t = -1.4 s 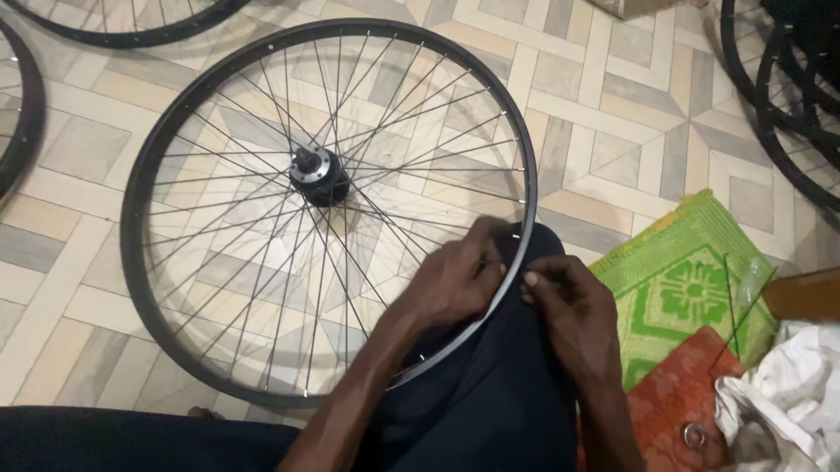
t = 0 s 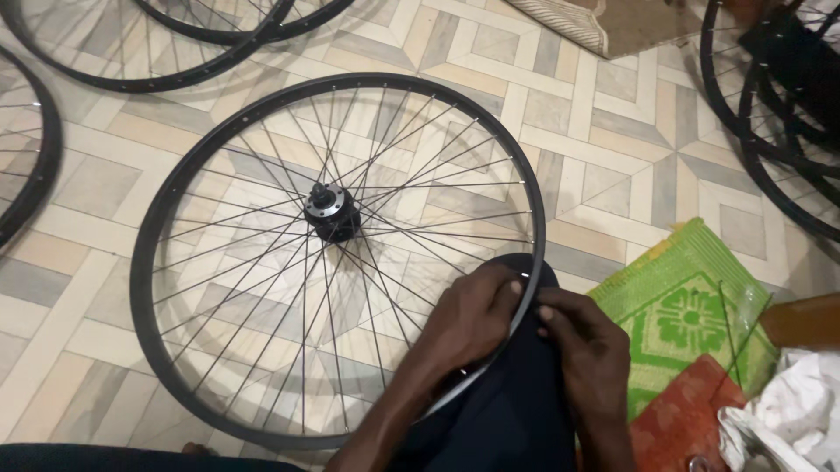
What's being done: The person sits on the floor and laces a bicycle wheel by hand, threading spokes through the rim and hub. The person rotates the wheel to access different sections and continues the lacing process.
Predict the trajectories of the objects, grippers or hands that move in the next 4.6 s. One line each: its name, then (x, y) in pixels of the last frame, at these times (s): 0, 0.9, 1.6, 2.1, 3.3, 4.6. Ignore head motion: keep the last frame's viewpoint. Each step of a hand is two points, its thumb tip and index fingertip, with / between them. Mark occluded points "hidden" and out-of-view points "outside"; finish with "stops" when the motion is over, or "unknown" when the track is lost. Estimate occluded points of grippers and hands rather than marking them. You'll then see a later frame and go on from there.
black spoked bicycle wheel: (336, 257) (338, 252) (360, 245) (354, 244) (354, 247) (340, 248)
left hand: (520, 293)/(514, 289) (501, 300)/(514, 287) (525, 286)/(524, 272) (523, 289)/(524, 266) (522, 287)/(530, 256) (511, 296)/(514, 270)
right hand: (547, 310)/(543, 298) (528, 329)/(532, 324) (528, 319)/(537, 303) (527, 318)/(535, 300) (523, 316)/(533, 301) (527, 319)/(532, 308)

